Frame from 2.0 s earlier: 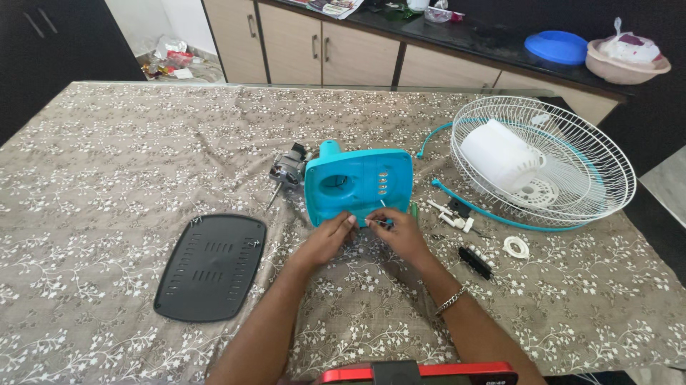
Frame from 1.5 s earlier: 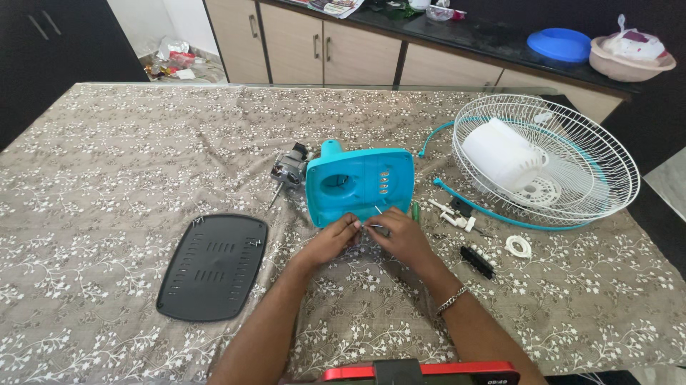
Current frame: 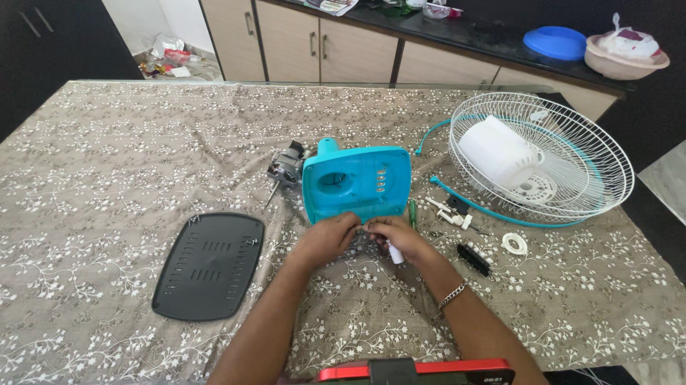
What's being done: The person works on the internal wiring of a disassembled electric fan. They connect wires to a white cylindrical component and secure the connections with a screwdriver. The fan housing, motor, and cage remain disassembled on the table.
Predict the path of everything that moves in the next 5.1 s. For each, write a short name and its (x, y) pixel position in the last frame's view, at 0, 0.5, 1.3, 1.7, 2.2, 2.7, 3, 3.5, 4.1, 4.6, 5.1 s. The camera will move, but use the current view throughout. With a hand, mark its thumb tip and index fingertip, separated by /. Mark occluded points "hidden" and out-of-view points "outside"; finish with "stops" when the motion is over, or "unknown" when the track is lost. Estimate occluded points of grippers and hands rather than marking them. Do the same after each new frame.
left hand: (355, 231)/(355, 225) (349, 218)/(351, 235) (347, 214)/(354, 226) (352, 223)/(351, 231) (355, 230)/(354, 225) (348, 215)/(355, 231) (355, 222)/(356, 233) (356, 229)/(353, 226) (345, 211)/(338, 206) (338, 203)/(330, 185) (349, 203)/(342, 178)
right hand: (368, 228)/(366, 231) (361, 232)/(364, 223) (366, 222)/(363, 219) (362, 228)/(362, 220) (366, 227)/(363, 230) (369, 226)/(367, 218) (367, 229)/(366, 222) (364, 229)/(363, 229) (365, 225)/(358, 223) (357, 242)/(352, 232) (356, 246)/(355, 236)

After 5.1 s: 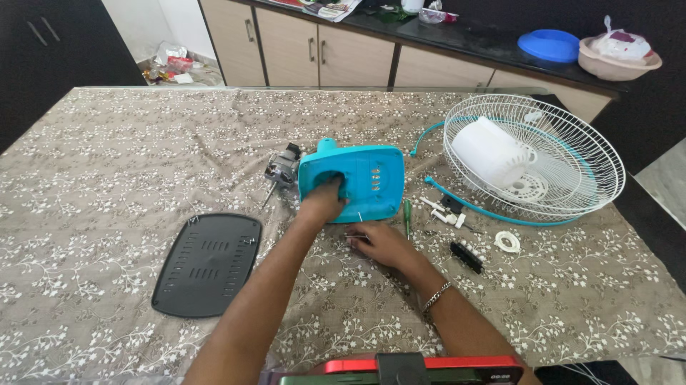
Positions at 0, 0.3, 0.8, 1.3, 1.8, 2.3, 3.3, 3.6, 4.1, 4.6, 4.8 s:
white cylindrical capacitor with leads: hidden hidden hidden hidden (369, 237) (373, 237) (383, 238) (383, 238) (383, 238) (383, 238) hidden
green-handled screwdriver: (407, 212) (407, 212) (407, 212) (407, 212) (407, 212) (407, 212) (407, 211) (410, 208) (438, 183) (364, 206) (351, 205)
left hand: (345, 201)/(338, 178) (343, 199)/(339, 188) (330, 194)/(333, 191) (334, 198)/(336, 193) (337, 198)/(335, 190) (338, 203)/(338, 199) (338, 204)/(339, 198) (335, 200)/(334, 193) (335, 200)/(334, 196) (332, 199)/(332, 193) (329, 197)/(328, 191)
right hand: (351, 243)/(350, 233) (349, 244)/(350, 232) (350, 243)/(349, 233) (364, 217)/(362, 198) (361, 216)/(353, 208) (369, 213)/(361, 210) (394, 214)/(401, 199) (401, 218)/(412, 200) (425, 185)/(433, 190) (360, 209)/(364, 199) (351, 208)/(349, 197)

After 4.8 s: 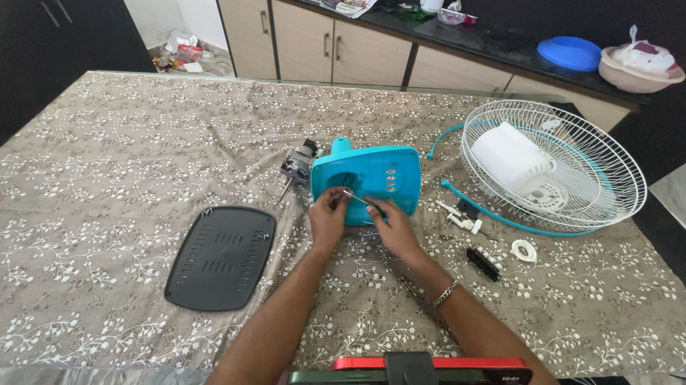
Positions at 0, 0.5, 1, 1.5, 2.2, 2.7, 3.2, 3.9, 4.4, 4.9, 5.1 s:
green-handled screwdriver: (370, 205) (364, 206) (364, 205) (363, 206) (365, 205) (389, 204) (381, 191) (390, 195) (384, 200) stops
right hand: (369, 209)/(366, 197) (370, 213)/(365, 210) (369, 213)/(365, 209) (368, 213)/(364, 210) (370, 212)/(364, 210) (373, 210)/(384, 214) (365, 200)/(373, 199) (376, 197)/(381, 202) (369, 198)/(375, 204) stops

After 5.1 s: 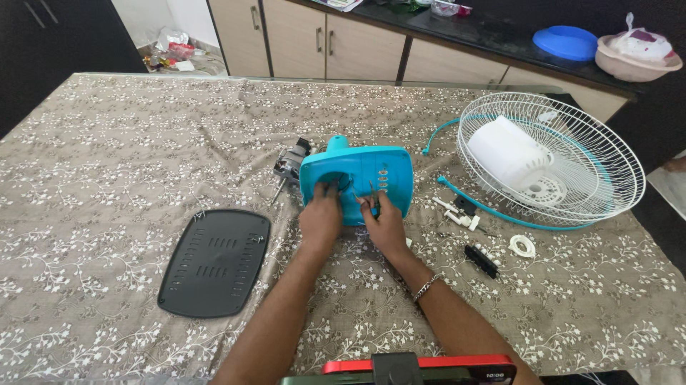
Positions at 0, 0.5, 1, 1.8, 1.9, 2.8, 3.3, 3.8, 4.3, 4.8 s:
green-handled screwdriver: (374, 201) (372, 207) (365, 197) (351, 196) (350, 197) (350, 195) (355, 192) (352, 196) (355, 192) (432, 193)
left hand: (338, 195)/(334, 180) (340, 190)/(342, 187) (348, 191)/(347, 184) (342, 193)/(344, 182) (342, 192)/(344, 182) (340, 192)/(341, 182) (342, 197)/(345, 180) (339, 194)/(341, 184) (333, 190)/(335, 179) (336, 206)/(342, 195)
right hand: (363, 201)/(372, 206) (361, 204)/(368, 208) (364, 203)/(366, 212) (352, 202)/(349, 196) (352, 201)/(348, 195) (350, 201)/(346, 194) (356, 193)/(345, 196) (356, 199)/(347, 202) (359, 200)/(350, 200) (425, 189)/(424, 186)

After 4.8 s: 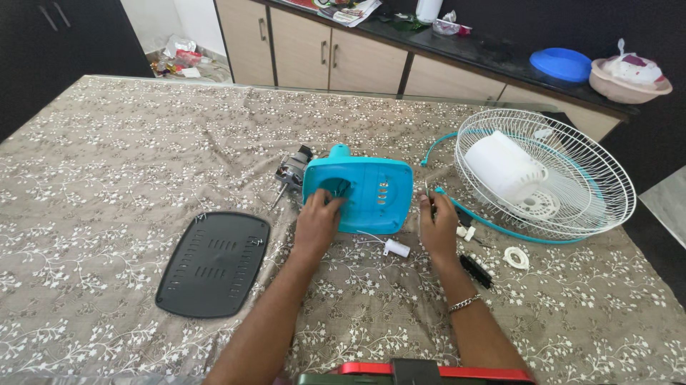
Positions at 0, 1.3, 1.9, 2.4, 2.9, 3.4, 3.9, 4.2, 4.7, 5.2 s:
green-handled screwdriver: (431, 201) (416, 228) stops
left hand: (336, 211)/(342, 201) (334, 202)/(336, 197) (336, 201)/(333, 200) (336, 199)/(331, 202) (339, 201)/(337, 192) (335, 201)/(333, 198) (333, 203)/(330, 195) (327, 207)/(336, 195) (338, 199)/(339, 203) (328, 209)/(338, 197)
right hand: (424, 197)/(424, 194) (343, 203)/(342, 192) stops

